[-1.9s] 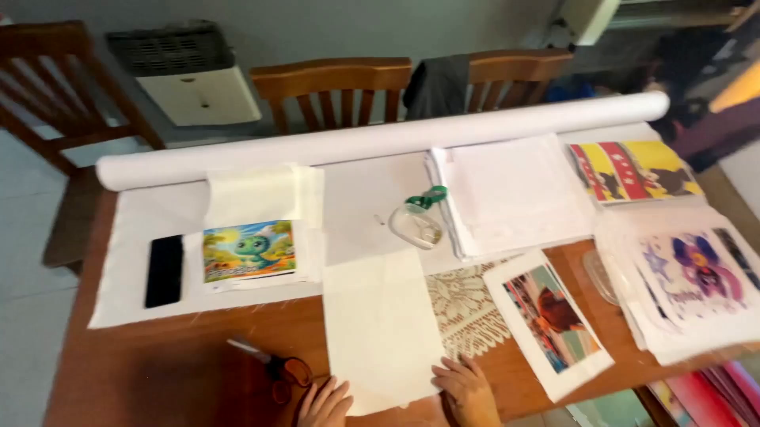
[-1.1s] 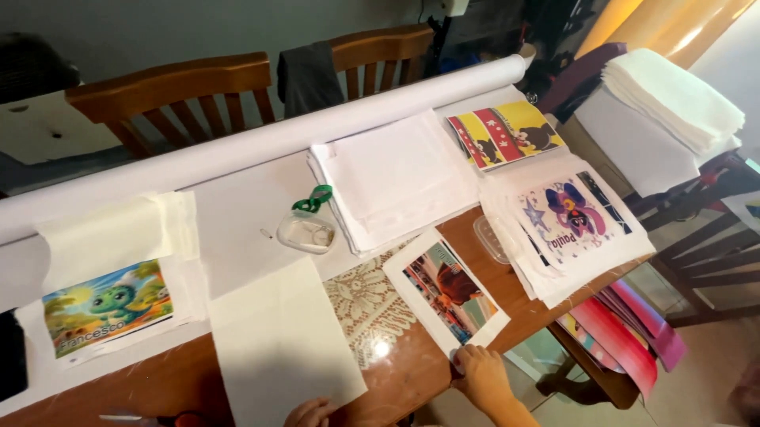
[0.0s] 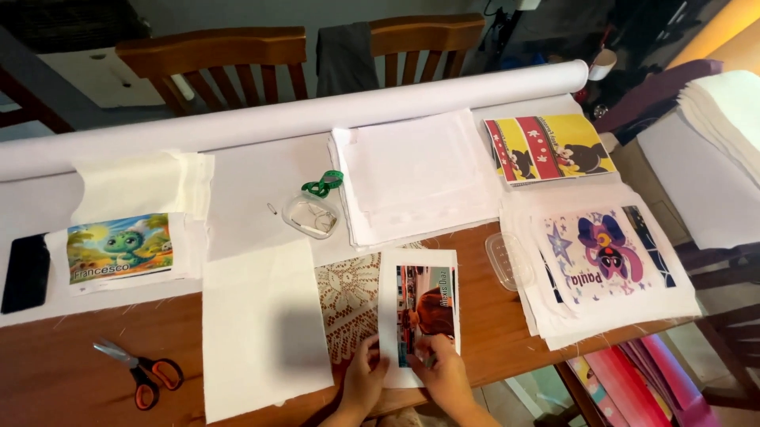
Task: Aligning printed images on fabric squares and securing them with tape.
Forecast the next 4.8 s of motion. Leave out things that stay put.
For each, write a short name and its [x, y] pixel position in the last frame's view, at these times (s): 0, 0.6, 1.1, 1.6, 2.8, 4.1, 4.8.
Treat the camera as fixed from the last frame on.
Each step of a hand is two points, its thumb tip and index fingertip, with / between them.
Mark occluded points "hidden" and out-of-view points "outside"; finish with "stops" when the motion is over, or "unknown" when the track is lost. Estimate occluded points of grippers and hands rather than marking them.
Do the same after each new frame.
printed photo of a man in a street, labelled Alexis Diaz: [420, 316] [423, 315] [427, 315] [391, 368] [257, 392] [253, 411] [257, 379]
left hand: [389, 356]/[380, 337] [394, 347]/[395, 349] [415, 382]/[401, 333] [365, 360]/[378, 349] [186, 398]/[180, 371] [205, 387]/[209, 391] [214, 358]/[217, 359]
right hand: [412, 357]/[417, 346] [402, 346]/[411, 363] [429, 333]/[428, 341] [413, 357]/[411, 347] [384, 349]/[379, 325] [330, 352]/[329, 355] [320, 330]/[323, 333]

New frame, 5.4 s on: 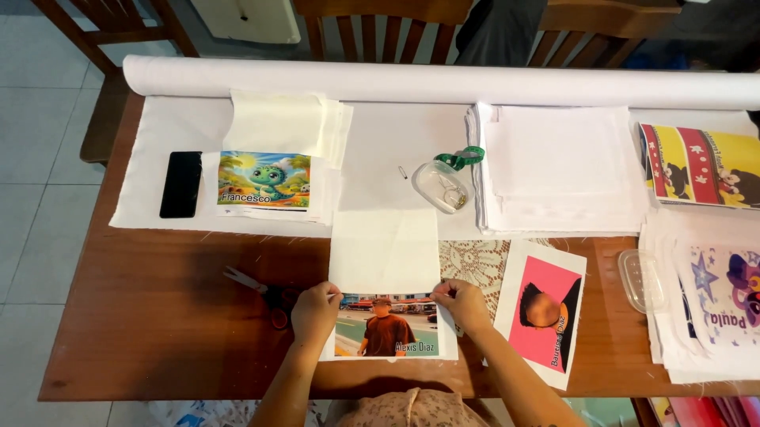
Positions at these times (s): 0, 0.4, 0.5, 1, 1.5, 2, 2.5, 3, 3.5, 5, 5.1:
printed photo of a man in a street, labelled Alexis Diaz: [387, 325] [387, 324] [388, 324] [388, 325] [388, 325] [389, 324] [387, 324] [388, 324] [392, 325] [395, 312] [395, 313]
left hand: [341, 297]/[339, 298] [342, 296]/[340, 297] [342, 296]/[339, 297] [342, 296]/[340, 297] [341, 296]/[340, 297] [342, 297]/[339, 297] [340, 296]/[338, 297] [341, 297]/[339, 298] [341, 314]/[343, 296] [380, 321]/[354, 291] [380, 322]/[354, 292]
right hand: [433, 298]/[436, 295] [431, 296]/[435, 293] [430, 296]/[435, 294] [432, 295]/[436, 293] [433, 296]/[436, 293] [431, 295]/[436, 293] [429, 295]/[435, 293] [430, 296]/[435, 295] [433, 293]/[440, 297] [467, 198]/[465, 200] [465, 199]/[463, 200]

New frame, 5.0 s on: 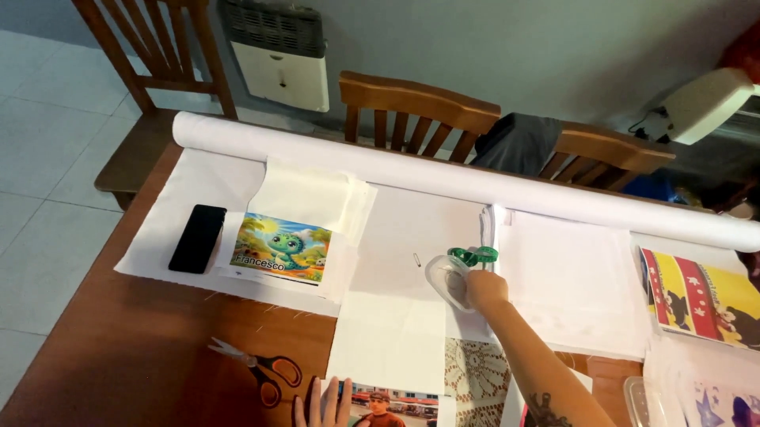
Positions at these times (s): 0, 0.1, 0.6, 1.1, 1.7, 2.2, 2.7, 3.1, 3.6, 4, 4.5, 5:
printed photo of a man in a street, labelled Alexis Diaz: [389, 408] [390, 409] [388, 414] [386, 417] [387, 420] stops
right hand: [477, 294]/[474, 295] [474, 294]/[472, 294] [474, 294]/[471, 291] [480, 287]/[468, 288] [469, 298]/[472, 297] [474, 292]/[471, 293] [482, 290]/[478, 295] [448, 305]/[471, 259] [434, 292]/[467, 274] [470, 295]/[468, 300] [453, 290]/[461, 306] [468, 294]/[467, 295]

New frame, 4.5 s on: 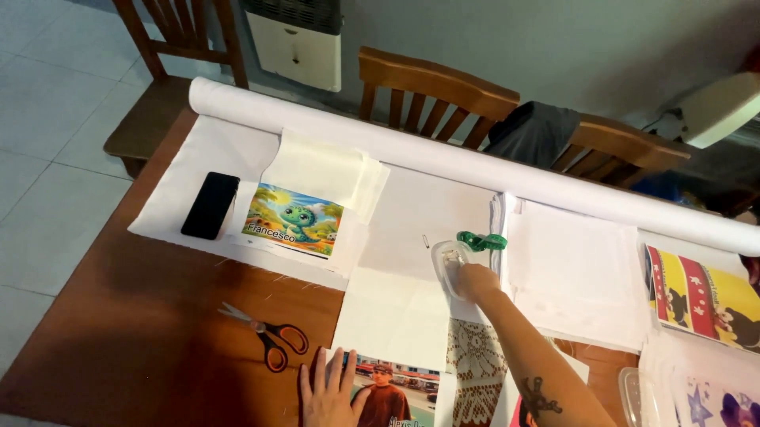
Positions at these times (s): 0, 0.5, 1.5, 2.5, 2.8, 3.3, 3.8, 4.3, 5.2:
small metal pin: hidden [470, 272] [478, 262] [354, 359] [354, 360] [360, 359] [355, 354] [354, 357] hidden
left hand: [374, 390]/[354, 351] [373, 390]/[354, 352] [373, 389]/[355, 351] [353, 390]/[346, 359] [349, 390]/[346, 363] [350, 392]/[347, 364] [348, 393]/[346, 369] [347, 391]/[348, 368] [345, 384]/[347, 374]
right hand: [460, 273]/[466, 289] [474, 278]/[473, 280] [476, 269]/[477, 260] [362, 360]/[359, 363] [363, 362]/[362, 364] [362, 369]/[366, 370] [362, 366]/[361, 363] [359, 357]/[358, 358] [420, 381]/[428, 372]

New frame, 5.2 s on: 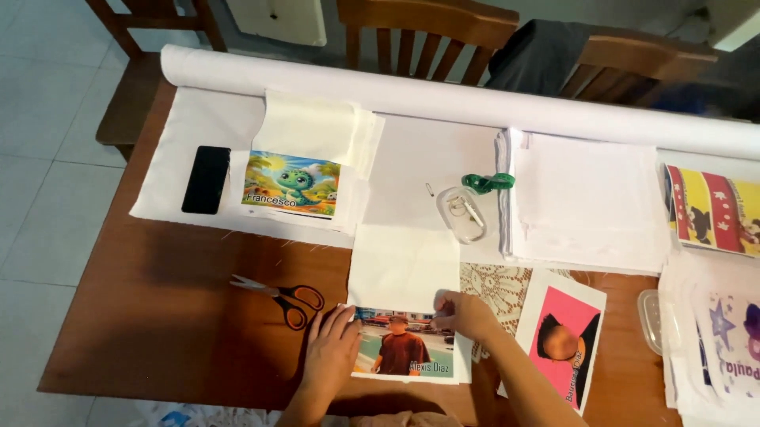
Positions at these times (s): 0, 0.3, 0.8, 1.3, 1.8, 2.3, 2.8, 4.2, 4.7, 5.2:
left hand: [360, 335]/[360, 326] [359, 333]/[361, 326] [357, 337]/[357, 312] [352, 339]/[357, 310] [370, 340]/[354, 303] [367, 343]/[355, 305] [367, 344]/[349, 305] [443, 343]/[443, 321] [446, 354]/[442, 319] [443, 356]/[441, 320]
right hand: [433, 324]/[440, 316] [448, 316]/[449, 316] [449, 317]/[452, 318] [449, 317]/[451, 319] [448, 316]/[453, 317] [451, 318]/[455, 317] [451, 318]/[455, 318] [477, 226]/[469, 221] [476, 216]/[476, 219] [473, 230]/[475, 230]

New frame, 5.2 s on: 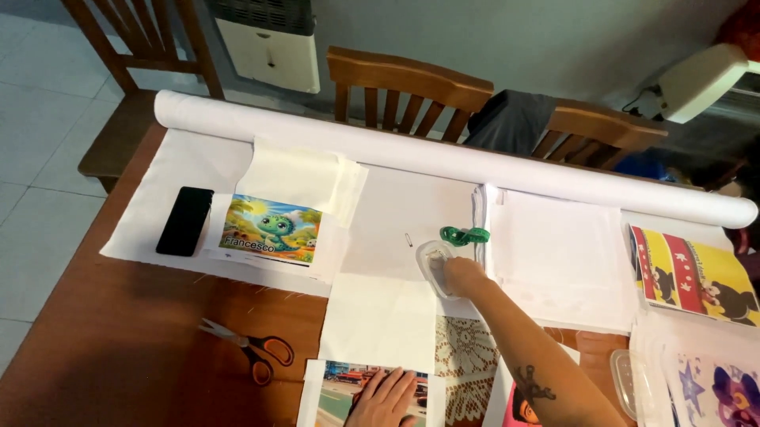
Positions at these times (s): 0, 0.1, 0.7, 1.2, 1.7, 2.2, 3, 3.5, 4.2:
small metal pin: hidden [446, 261] [417, 379] [417, 377] [416, 373] [414, 372] [414, 380] [409, 384] [406, 382]
left hand: [419, 419]/[419, 378] [418, 419]/[419, 378] [417, 420]/[414, 383] [417, 419]/[413, 381] [417, 417]/[412, 381] [415, 417]/[410, 384] stops
right hand: [453, 284]/[455, 283] [453, 275]/[455, 278] [422, 383]/[421, 383] [420, 378]/[420, 380] [423, 380]/[420, 378] [422, 379]/[421, 375] [419, 381]/[420, 376] [413, 384]/[416, 380] [408, 384]/[415, 373]

